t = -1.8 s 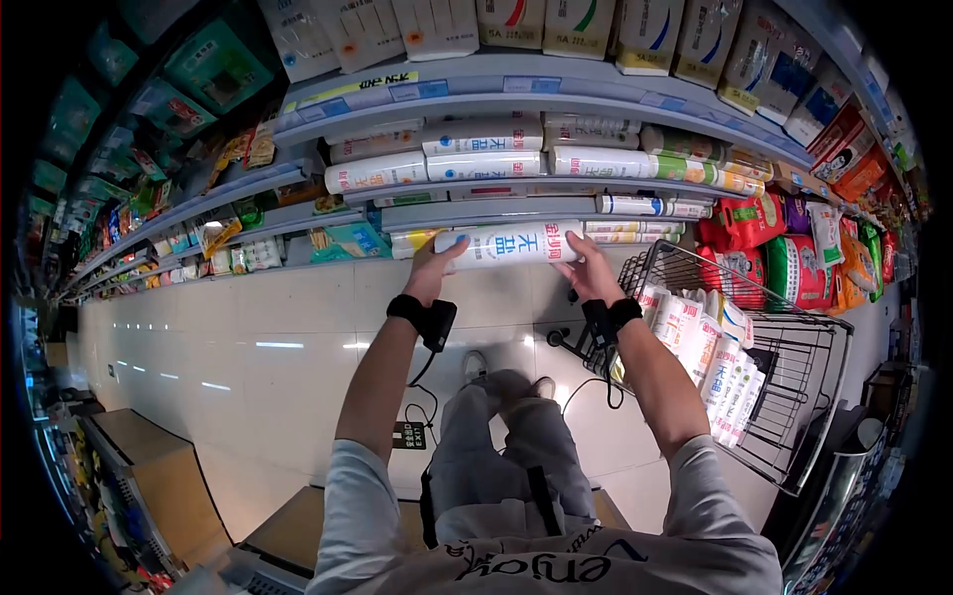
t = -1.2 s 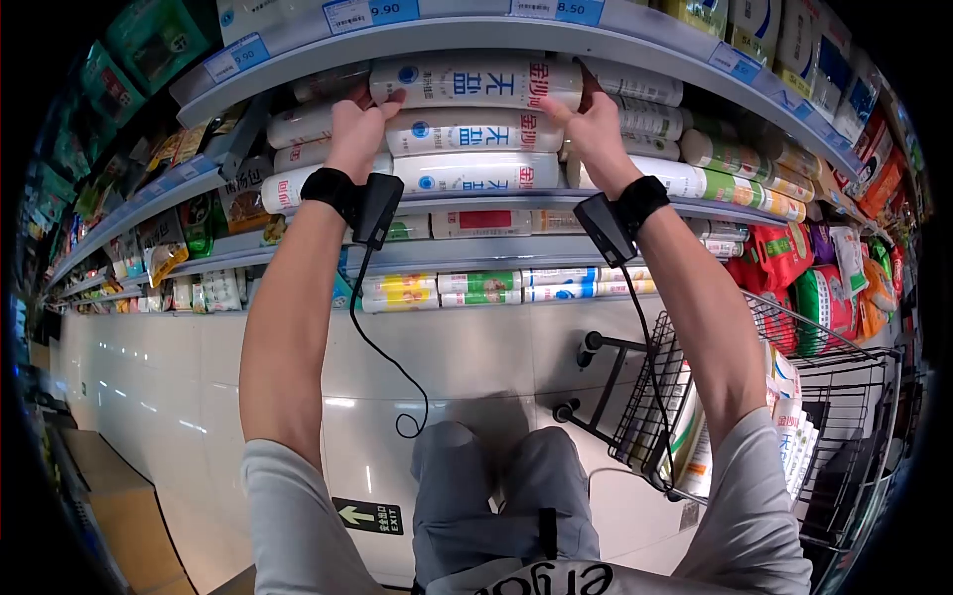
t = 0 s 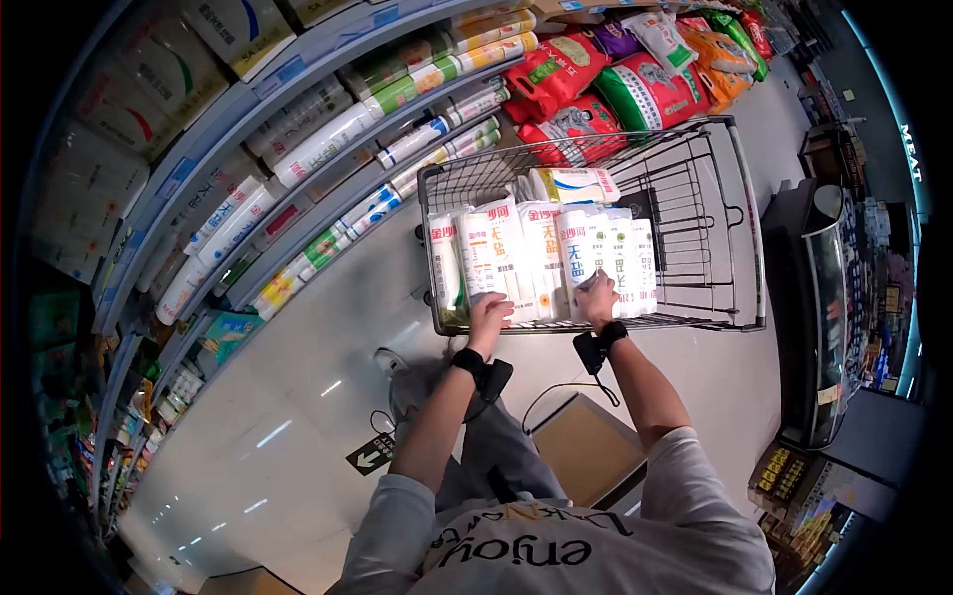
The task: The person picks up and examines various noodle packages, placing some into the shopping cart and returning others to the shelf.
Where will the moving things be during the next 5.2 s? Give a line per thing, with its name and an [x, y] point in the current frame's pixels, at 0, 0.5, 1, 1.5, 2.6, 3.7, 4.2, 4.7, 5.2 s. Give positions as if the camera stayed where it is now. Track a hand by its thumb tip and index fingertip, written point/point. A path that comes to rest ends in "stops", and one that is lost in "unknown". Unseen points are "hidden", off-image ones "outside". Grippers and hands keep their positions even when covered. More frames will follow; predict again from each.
white noodle roll with blue lettering: [578, 253] [564, 253] [490, 274] [351, 309] [316, 314] [199, 212] [195, 195] hidden hidden
left hand: [505, 301]/[506, 294] [517, 299]/[520, 297] [474, 330]/[454, 319] [320, 354]/[363, 325] [305, 349]/[326, 325] [183, 238]/[183, 240] [183, 220]/[169, 217] [234, 296]/[226, 287] [434, 344]/[437, 333]
right hand: [576, 286]/[598, 265] [545, 275]/[555, 277] [487, 272]/[474, 266] [338, 115]/[276, 190] [264, 157]/[236, 220] [223, 196]/[230, 187] [221, 174]/[213, 147] [283, 228]/[280, 210] [511, 318]/[498, 312]

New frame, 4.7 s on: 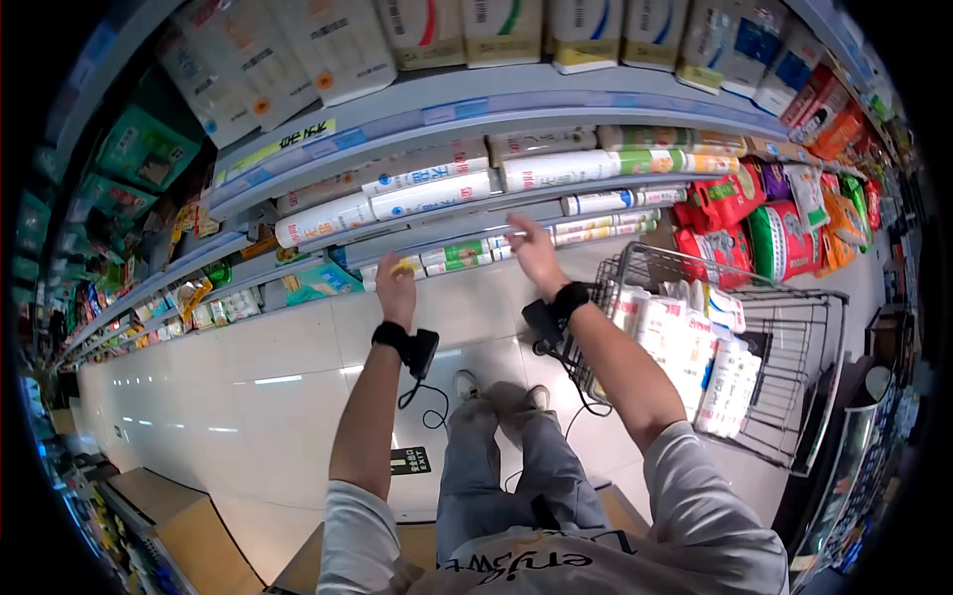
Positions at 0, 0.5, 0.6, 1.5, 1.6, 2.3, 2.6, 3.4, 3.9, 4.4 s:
white noodle roll with orange lettering: hidden [651, 356] [651, 356] [653, 352] [670, 360] [655, 368] [651, 381] [607, 401] [461, 410] [326, 284]
left hand: [407, 266]/[400, 251] [601, 406]/[605, 397] [621, 399]/[622, 391] [668, 356]/[665, 361] [683, 364]/[686, 370] [590, 405]/[615, 387] [573, 411]/[597, 392] [543, 432]/[564, 414] [400, 420]/[417, 419] [289, 299]/[290, 286]
right hand: [512, 232]/[512, 212] [658, 406]/[652, 397] [665, 406]/[662, 396] [673, 377]/[662, 370] [691, 358]/[669, 358] [771, 306]/[722, 309] [796, 339]/[742, 356] [735, 363]/[672, 372] [507, 381]/[502, 370] [365, 266]/[362, 269]

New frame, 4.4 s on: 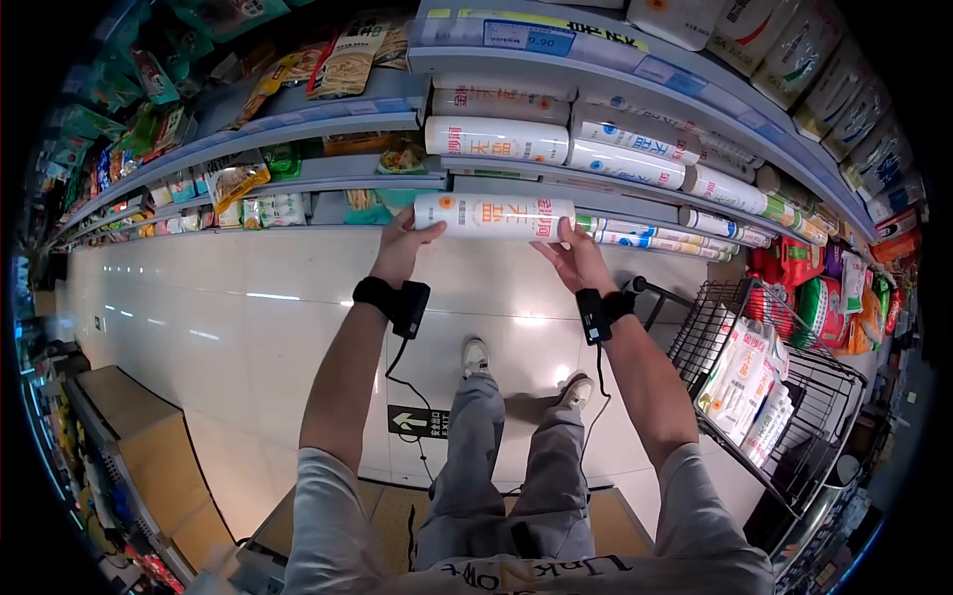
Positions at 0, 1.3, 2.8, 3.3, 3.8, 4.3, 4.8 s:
white noodle roll with orange lettering: [493, 217] [504, 106] hidden hidden hidden hidden hidden
white noodle roll with green lettering: [765, 420] [765, 420] [769, 407] [778, 381] [754, 345] [807, 346] [818, 332]
left hand: [443, 221]/[438, 203] [471, 230]/[468, 219] [751, 418]/[745, 414] [789, 371]/[765, 350] [750, 290]/[722, 276] [780, 356]/[776, 364] [785, 336]/[782, 343]
right hand: [566, 215]/[553, 215] [614, 226]/[612, 222] [762, 420]/[766, 425] [789, 403]/[780, 388] [808, 372]/[788, 362] [888, 311]/[873, 287] [886, 326]/[872, 311]

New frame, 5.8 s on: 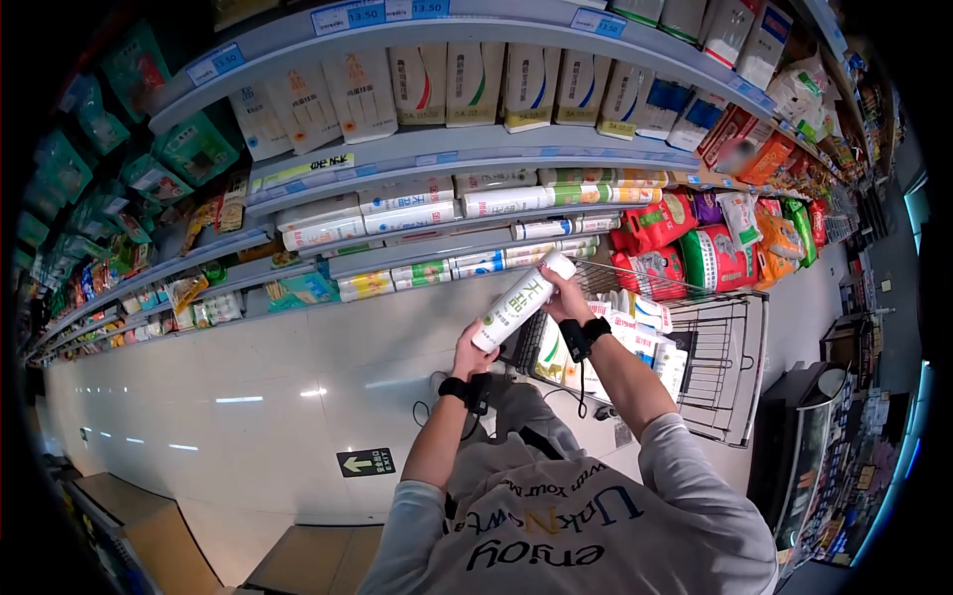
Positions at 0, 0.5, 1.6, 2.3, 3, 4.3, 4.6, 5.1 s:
white noodle roll with green lettering: [523, 302] [511, 246] hidden hidden hidden hidden hidden hidden
white noodle roll with green lettering: [664, 369] [664, 369] [664, 369] [666, 363] [591, 307] [581, 337] [564, 351] [555, 355]
left hand: [476, 317]/[483, 317] [483, 247]/[477, 241] [591, 325]/[589, 328] [613, 365]/[611, 366] [577, 273]/[571, 282] [543, 345]/[569, 347] [537, 363]/[563, 364] [529, 370]/[551, 371]
right hand: [545, 266]/[541, 263] [545, 226]/[537, 229] [634, 329]/[633, 324] [657, 379]/[673, 379] [633, 331]/[621, 311] [632, 279]/[613, 251] [623, 292]/[579, 299] [614, 293]/[572, 299]

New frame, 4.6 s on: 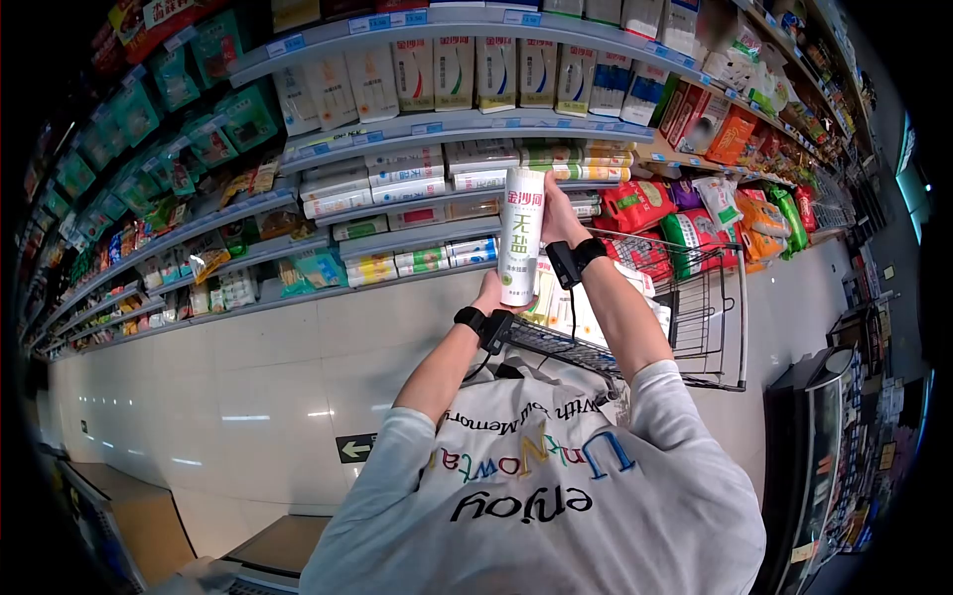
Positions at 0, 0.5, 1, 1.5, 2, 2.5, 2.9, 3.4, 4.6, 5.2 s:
white noodle roll with green lettering: [520, 237] [513, 245] [509, 246] [485, 224] [491, 147] stops
white noodle roll with green lettering: [661, 329] [661, 329] [661, 329] [661, 329] [661, 329] [661, 329] [661, 329] [661, 327] [611, 266] [515, 239]
left hand: [504, 261]/[527, 263] [497, 269]/[518, 273] [482, 279]/[504, 283] [453, 238]/[450, 242] [461, 149]/[453, 137] [462, 179]/[456, 171] [527, 260]/[526, 257] [596, 303]/[595, 305] [600, 253]/[597, 260] [464, 209]/[489, 208]
right hand: [549, 168]/[519, 179] [546, 176]/[516, 185] [543, 191]/[517, 198] [513, 215]/[511, 218] [510, 150]/[515, 151] [519, 168]/[524, 152] [585, 292]/[587, 282] [650, 332]/[664, 321] [609, 262]/[613, 261] [559, 246]/[556, 241]

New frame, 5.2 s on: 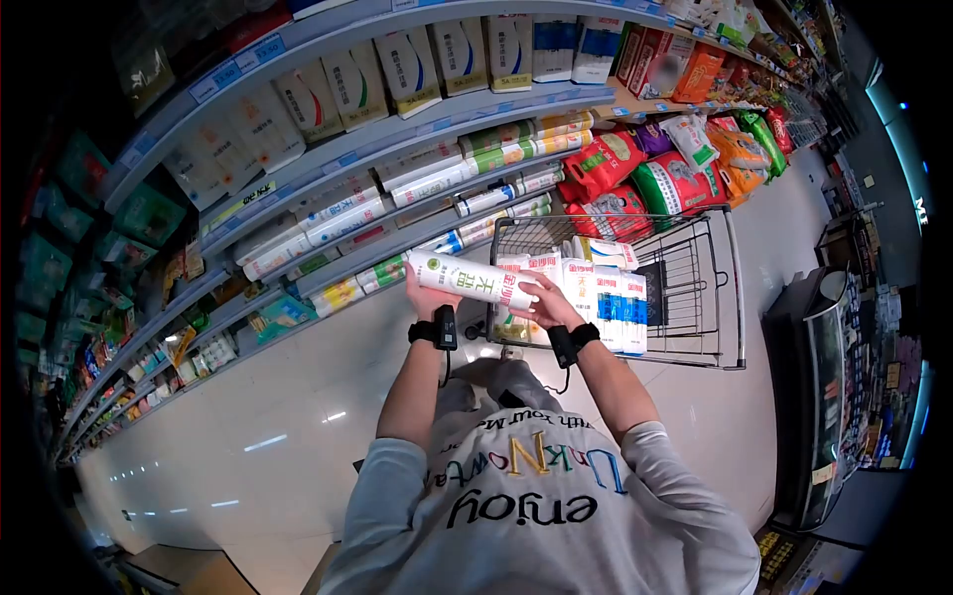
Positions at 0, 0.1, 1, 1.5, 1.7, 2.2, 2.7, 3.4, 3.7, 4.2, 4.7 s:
white noodle roll with green lettering: [472, 280] [473, 283] [510, 272] [498, 264] [494, 267] [447, 259] [433, 171] [421, 164] [418, 160] stops
left hand: [405, 261]/[434, 249] [398, 271]/[428, 258] [468, 281]/[487, 281] [454, 276]/[477, 275] [451, 279]/[473, 279] [407, 280]/[412, 279] [404, 167]/[390, 169] [406, 170]/[390, 179] [403, 166]/[381, 150] [394, 169]/[377, 149] [397, 160]/[372, 143]
right hand: [524, 281]/[521, 270] [530, 271]/[529, 256] [558, 209]/[552, 203] [541, 198]/[536, 192] [537, 201]/[531, 198] [478, 234]/[483, 226] [457, 165]/[470, 146] [446, 152]/[461, 157] [443, 152]/[449, 148] [443, 154]/[450, 128] [439, 139]/[444, 122]

